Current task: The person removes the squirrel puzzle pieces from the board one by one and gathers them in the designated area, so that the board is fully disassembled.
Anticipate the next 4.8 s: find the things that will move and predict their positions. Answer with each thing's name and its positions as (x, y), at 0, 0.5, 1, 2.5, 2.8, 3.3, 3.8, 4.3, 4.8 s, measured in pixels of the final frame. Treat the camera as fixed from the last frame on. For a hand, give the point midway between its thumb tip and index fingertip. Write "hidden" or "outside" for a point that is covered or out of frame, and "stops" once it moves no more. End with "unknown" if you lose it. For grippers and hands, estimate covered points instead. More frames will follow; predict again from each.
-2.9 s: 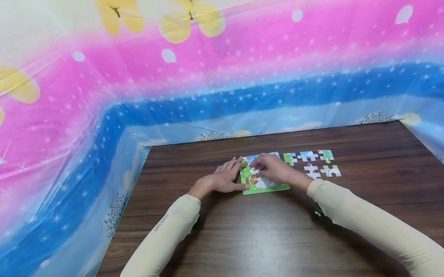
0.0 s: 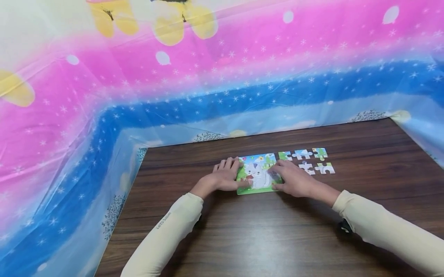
green corner puzzle piece with white tail: (275, 183) (276, 183) (275, 183) (274, 183) (274, 183) (276, 180) (321, 182) (334, 186) (333, 185)
right hand: (263, 178) (264, 178) (266, 177) (265, 177) (265, 177) (271, 175) (312, 178) (324, 183) (312, 177)

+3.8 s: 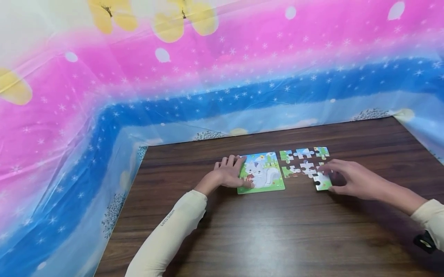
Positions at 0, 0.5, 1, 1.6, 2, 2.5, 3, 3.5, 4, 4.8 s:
green corner puzzle piece with white tail: (323, 182) (335, 186) stops
white puzzle piece with green edge: (261, 185) (261, 185) (261, 185) (261, 185) (257, 185) (258, 183) (258, 183) (282, 181) (313, 185) (312, 186)
right hand: (314, 178) (326, 183) (313, 176) (261, 178) (250, 182) (250, 181) (251, 180) (275, 180) (303, 183) (299, 182)

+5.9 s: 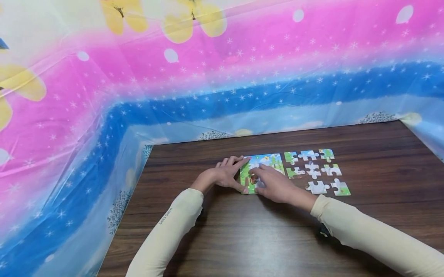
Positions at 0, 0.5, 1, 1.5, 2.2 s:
green corner puzzle piece with brown acorn: (250, 185) (251, 184) (252, 183) (260, 180) (299, 187)
right hand: (247, 179) (247, 181) (247, 180) (255, 176) (292, 182)

